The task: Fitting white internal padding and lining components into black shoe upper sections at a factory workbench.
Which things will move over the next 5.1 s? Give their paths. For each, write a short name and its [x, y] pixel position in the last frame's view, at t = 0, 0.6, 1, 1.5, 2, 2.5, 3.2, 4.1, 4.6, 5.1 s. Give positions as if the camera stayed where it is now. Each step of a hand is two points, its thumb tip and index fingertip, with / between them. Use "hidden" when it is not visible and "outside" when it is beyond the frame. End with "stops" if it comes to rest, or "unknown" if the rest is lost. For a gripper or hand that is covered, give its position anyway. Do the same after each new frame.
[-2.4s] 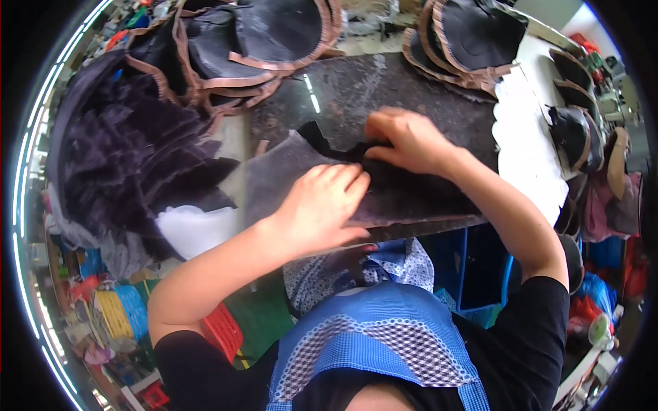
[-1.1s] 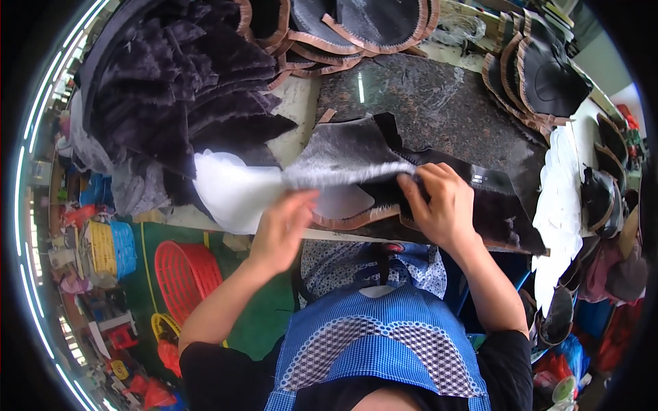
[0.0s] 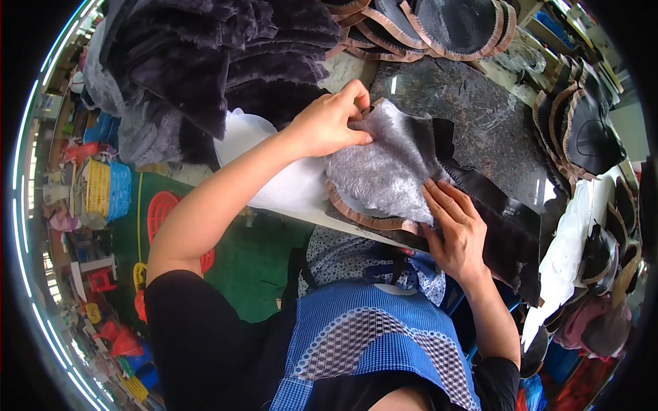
black shoe upper with fur lining: [422, 185] [425, 181] [436, 181] [460, 159] [470, 109] [442, 191] [446, 234] [613, 104] [573, 137] [573, 137]
black shoe upper with tan trim: [458, 23] [458, 23] [458, 23] [458, 23] [458, 23] [458, 23] [458, 23] [458, 23] [433, 7] outside
left hand: [367, 137]/[361, 111] [386, 137]/[397, 114] [409, 109]/[417, 102] [446, 134]/[423, 104] [486, 67]/[501, 74] [456, 184]/[460, 177] [494, 225]/[503, 209] unknown
right hand: [428, 228]/[426, 189] [437, 234]/[413, 207] [363, 249]/[344, 190] [486, 142]/[490, 128] unknown

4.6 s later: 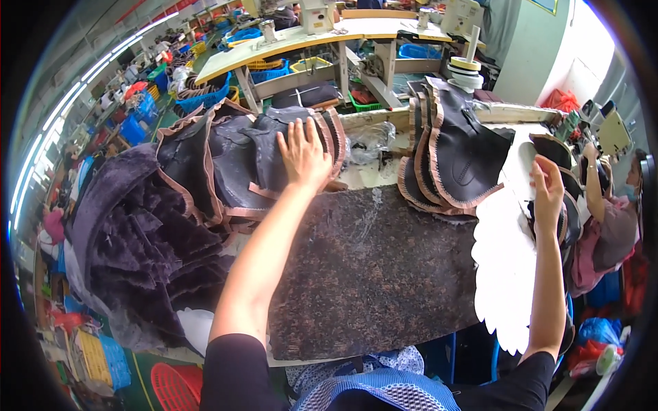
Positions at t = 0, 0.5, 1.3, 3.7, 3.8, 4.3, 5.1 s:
black shoe upper with tan trim: [286, 154] [272, 150] [358, 314] [337, 301] stops
white notched heel padding: hidden hidden hidden [445, 345] [391, 390] [392, 324] [398, 317]
left hand: [322, 151]/[306, 118] [276, 100]/[276, 99] [372, 359]/[400, 335] [425, 350]/[416, 349] [375, 389]/[362, 392] [370, 319]/[357, 326] [386, 328]/[393, 310]
right hand: [537, 166]/[535, 159] [516, 265]/[510, 267] [423, 332]/[429, 307] [485, 359]/[487, 333] [418, 390]/[419, 390] [416, 318]/[418, 329] [403, 343]/[408, 316]

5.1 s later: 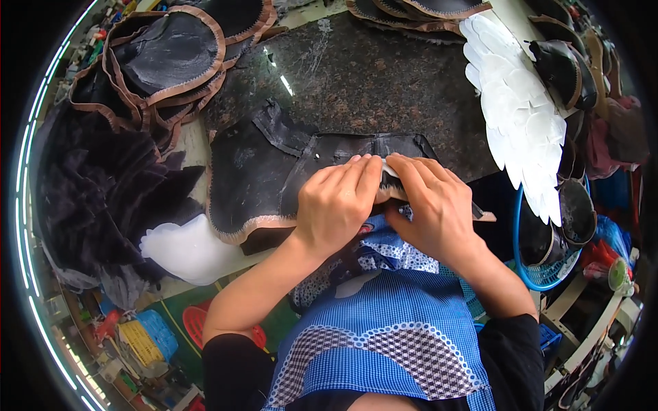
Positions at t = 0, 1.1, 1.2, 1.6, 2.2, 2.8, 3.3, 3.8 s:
white notched heel padding: [386, 167] [405, 165] [396, 174] stops
white half-moon toe padding: hidden hidden hidden hidden [196, 255] [191, 263] [189, 231] [254, 175]
left hand: [370, 183]/[373, 156] [413, 221]/[414, 191] [374, 244]/[378, 222] [233, 287]/[229, 284] [209, 272]/[183, 270] [201, 272]/[175, 271] [250, 281]/[206, 265] [269, 262]/[246, 243]
right hand: [399, 202]/[395, 160] [407, 174]/[394, 134] [359, 140]/[345, 114] [230, 224]/[218, 224] [212, 255]/[190, 248] [202, 261]/[198, 257] [214, 227]/[219, 224] [260, 174]/[284, 182]

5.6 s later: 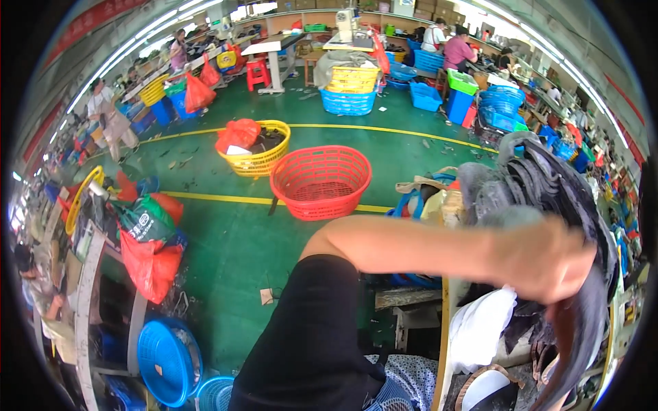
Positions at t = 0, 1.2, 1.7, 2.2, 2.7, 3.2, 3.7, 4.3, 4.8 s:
purple-grey fur lining: [576, 324] [425, 382] [410, 405] outside outside outside outside outside outside
left hand: [564, 281]/[562, 267] [446, 404]/[459, 390] outside/[437, 410] outside outside outside outside outside outside
right hand: [578, 290]/[573, 281] outside outside outside outside outside outside outside outside

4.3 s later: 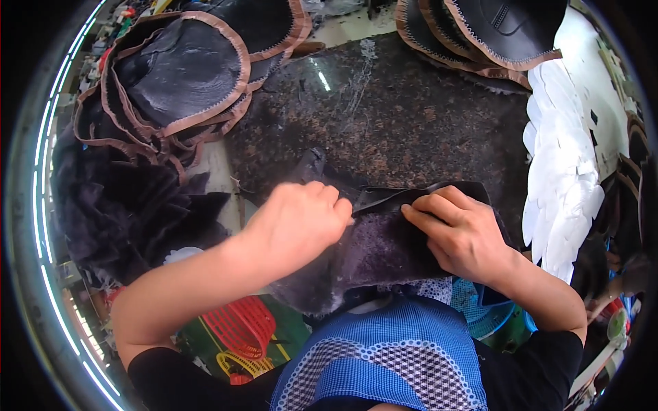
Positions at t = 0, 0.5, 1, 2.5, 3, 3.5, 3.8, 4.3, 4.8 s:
black shoe upper with tan trim: [319, 173] [319, 173] [453, 191] [309, 236] [358, 261] [354, 223] [366, 181] [338, 157] [431, 187]
purple-grey fur lining: [365, 247] [351, 247] [344, 248] [355, 296] [349, 312] [356, 296] [334, 272] [311, 197] [228, 182]
left hand: [338, 224]/[325, 216] [346, 189]/[321, 181] [309, 185]/[290, 186] [299, 278]/[289, 265] [315, 298]/[301, 290] [327, 266]/[302, 259] [281, 249]/[267, 238] [374, 269]/[385, 217] [357, 229]/[362, 197]
right hand: [431, 234]/[412, 210] [422, 241]/[399, 210] [410, 242]/[375, 206] [338, 272]/[338, 251] [350, 276]/[344, 249] [357, 240]/[376, 242] [362, 199]/[365, 201] [417, 254]/[400, 199] [604, 180]/[528, 77]

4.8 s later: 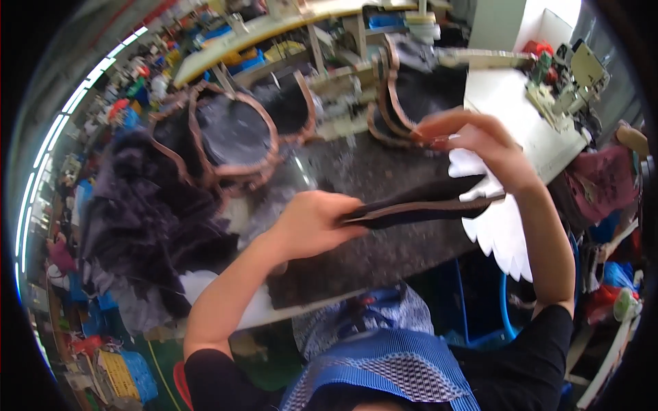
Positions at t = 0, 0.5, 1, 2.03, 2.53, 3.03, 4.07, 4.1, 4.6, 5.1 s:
black shoe upper with tan trim: [401, 211] [268, 166] [216, 216] [260, 196] [284, 181] [283, 179] [353, 175] [347, 175] [371, 175] [343, 217]
purple-grey fur lining: [269, 211] hidden hidden hidden hidden hidden hidden hidden hidden [350, 258]
left hand: [359, 235]/[361, 214] [261, 168]/[224, 151] [135, 211]/[149, 205] [226, 201]/[197, 185] [259, 184]/[253, 201] [288, 196]/[283, 169] [352, 210]/[346, 191] [356, 216]/[352, 189] [319, 252]/[313, 220] [337, 272]/[330, 261]
right hand: [452, 140]/[424, 128] [277, 148]/[285, 137] [243, 215]/[216, 171] [275, 204]/[300, 184] [299, 184]/[316, 118] [310, 204]/[330, 194] [322, 180]/[326, 171] [316, 180]/[319, 168] [415, 66]/[409, 118] [403, 276]/[380, 239]

